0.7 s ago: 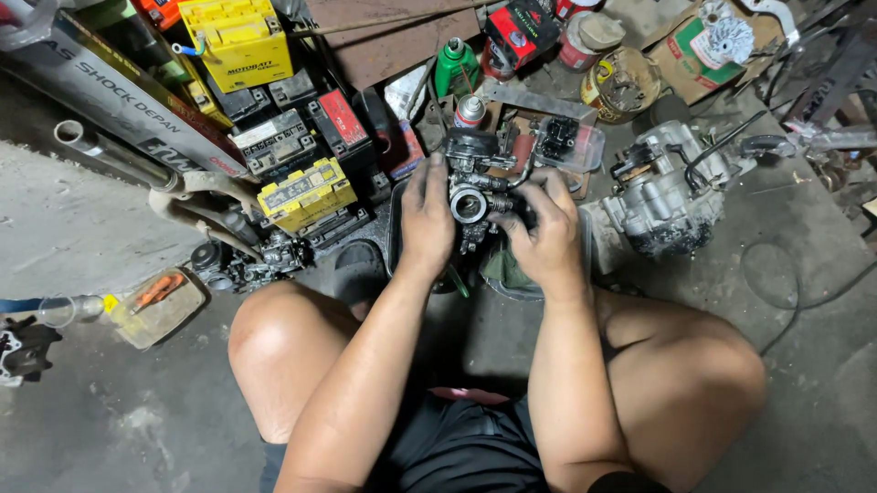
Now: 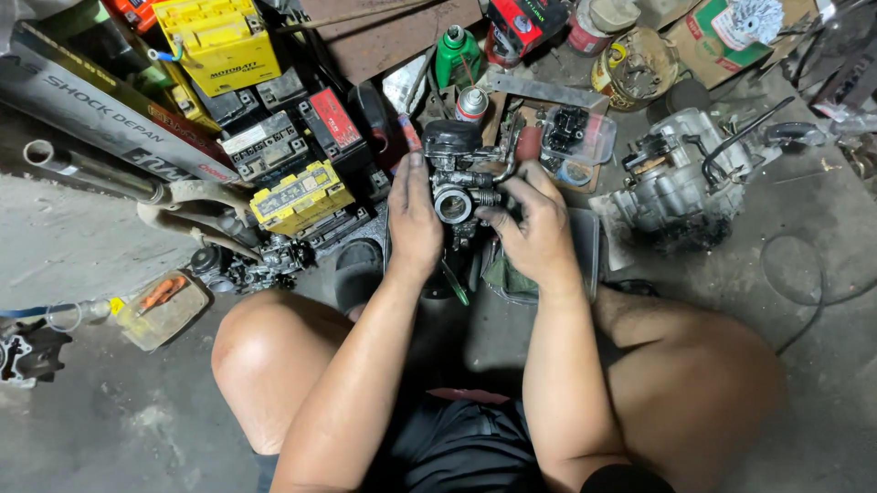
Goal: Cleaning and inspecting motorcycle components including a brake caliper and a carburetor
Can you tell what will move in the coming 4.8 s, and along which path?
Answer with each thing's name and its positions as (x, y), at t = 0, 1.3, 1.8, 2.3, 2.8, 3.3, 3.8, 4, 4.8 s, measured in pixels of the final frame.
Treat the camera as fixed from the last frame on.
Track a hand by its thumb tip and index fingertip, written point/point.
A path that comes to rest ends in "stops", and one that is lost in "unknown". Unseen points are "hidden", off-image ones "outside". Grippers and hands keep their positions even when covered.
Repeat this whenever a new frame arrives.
left hand: (423, 154)/(431, 143) (421, 159)/(421, 156) (417, 144)/(417, 140) (422, 156)/(423, 154) (409, 146)/(426, 132) (444, 151)/(449, 150) (417, 159)/(472, 157) (414, 161)/(478, 158) (440, 180)/(469, 183)
right hand: (477, 207)/(488, 185) (478, 199)/(491, 187) (479, 194)/(489, 182) (485, 199)/(498, 181) (518, 177)/(502, 161) (486, 197)/(485, 192) (520, 180)/(521, 165) (508, 194)/(508, 175) (496, 228)/(508, 187)

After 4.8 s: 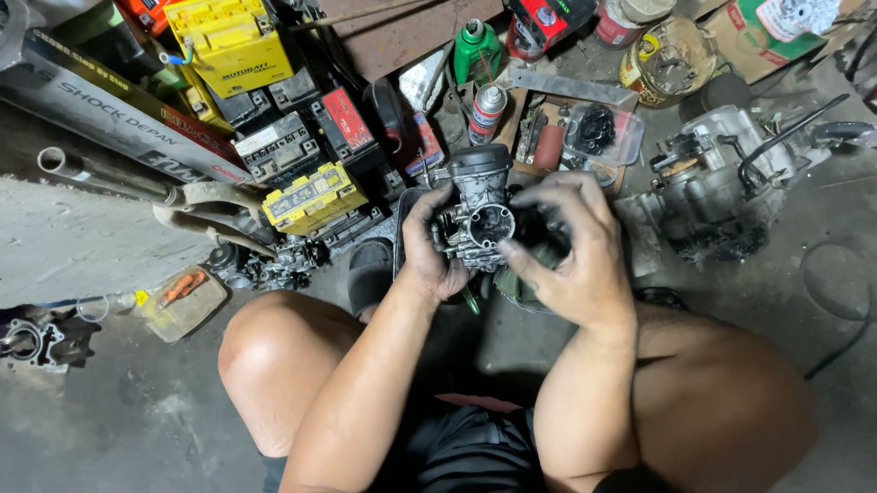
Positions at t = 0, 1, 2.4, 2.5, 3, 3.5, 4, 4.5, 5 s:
metal carburetor with black cap: (478, 210) (477, 210) (455, 207) (451, 206) (415, 191) (394, 186) (394, 191) (416, 217) (409, 203)
left hand: (450, 187)/(481, 189) (445, 180)/(478, 181) (408, 181)/(433, 163) (407, 179)/(430, 164) (378, 160)/(396, 157) (363, 156)/(380, 158) (369, 171)/(371, 161) (396, 212)/(399, 166) (363, 180)/(398, 168)
right hand: (504, 244)/(517, 202) (455, 268)/(482, 220) (514, 203)/(514, 183) (515, 202)/(514, 190) (484, 229)/(486, 221) (444, 249)/(443, 236) (437, 257)/(448, 239) (444, 234)/(443, 226) (479, 245)/(478, 234)

